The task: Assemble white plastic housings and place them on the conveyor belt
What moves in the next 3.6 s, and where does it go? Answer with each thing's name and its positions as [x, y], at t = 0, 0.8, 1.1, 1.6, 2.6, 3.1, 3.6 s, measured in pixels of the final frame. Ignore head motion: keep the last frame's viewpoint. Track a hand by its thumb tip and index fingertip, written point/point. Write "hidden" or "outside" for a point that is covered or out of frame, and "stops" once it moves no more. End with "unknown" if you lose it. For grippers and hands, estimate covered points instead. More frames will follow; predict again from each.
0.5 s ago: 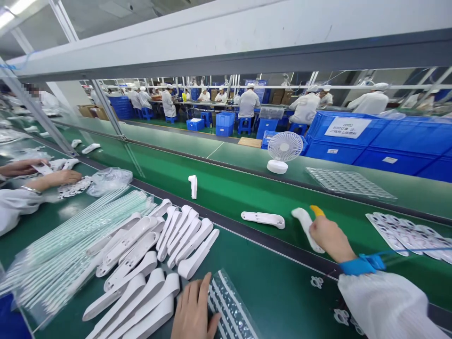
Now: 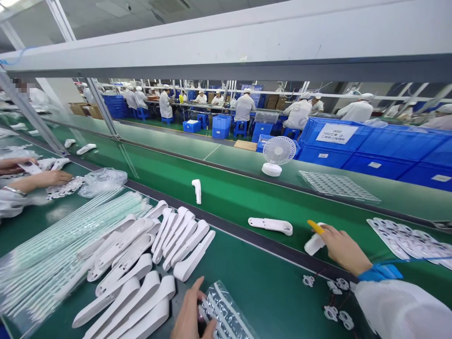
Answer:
clear plastic sheet with white adhesive strips: [227, 315] [222, 325] [226, 316] [227, 290] [206, 280] [216, 295] [216, 295]
white plastic housing: [317, 242] [205, 256] [212, 251] stops
white plastic housing: [197, 191] [197, 191] [197, 191] [197, 191] [197, 191] [256, 208] [267, 228]
left hand: [204, 312]/[201, 277] [209, 293]/[208, 301] [204, 270]/[205, 277] [239, 325]/[240, 316] unknown
right hand: [338, 243]/[318, 239] [223, 250]/[216, 236] [261, 321]/[251, 307] [245, 306]/[246, 311] [247, 297]/[242, 307] [256, 220]/[258, 221] [281, 256]/[279, 263]

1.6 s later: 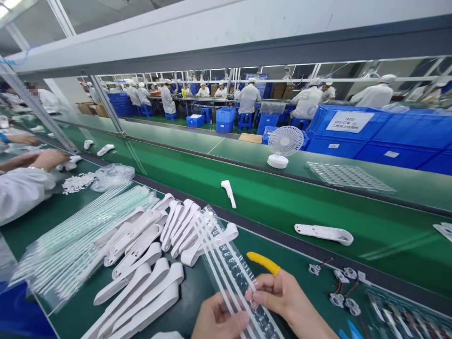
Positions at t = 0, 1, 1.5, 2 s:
clear plastic sheet with white adhesive strips: [232, 275] [211, 267] [222, 280] [222, 280]
white plastic housing: [230, 193] [230, 193] [260, 199] [272, 218]
right hand: [250, 290]/[251, 294] [251, 282]/[247, 291] [261, 210]/[263, 211] [286, 245]/[284, 252]

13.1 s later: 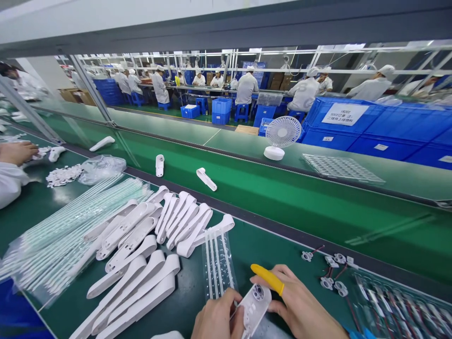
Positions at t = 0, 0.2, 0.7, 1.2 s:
clear plastic sheet with white adhesive strips: [220, 275] [220, 275] [225, 282] [230, 280]
white plastic housing: [253, 310] [253, 308] [271, 202] [282, 208]
left hand: [235, 306]/[242, 306] [238, 305]/[242, 304] [209, 258]/[208, 264] [217, 256]/[215, 268]
right hand: [269, 295]/[250, 279] [267, 297]/[250, 282] [288, 206]/[284, 198] [254, 272]/[249, 263]

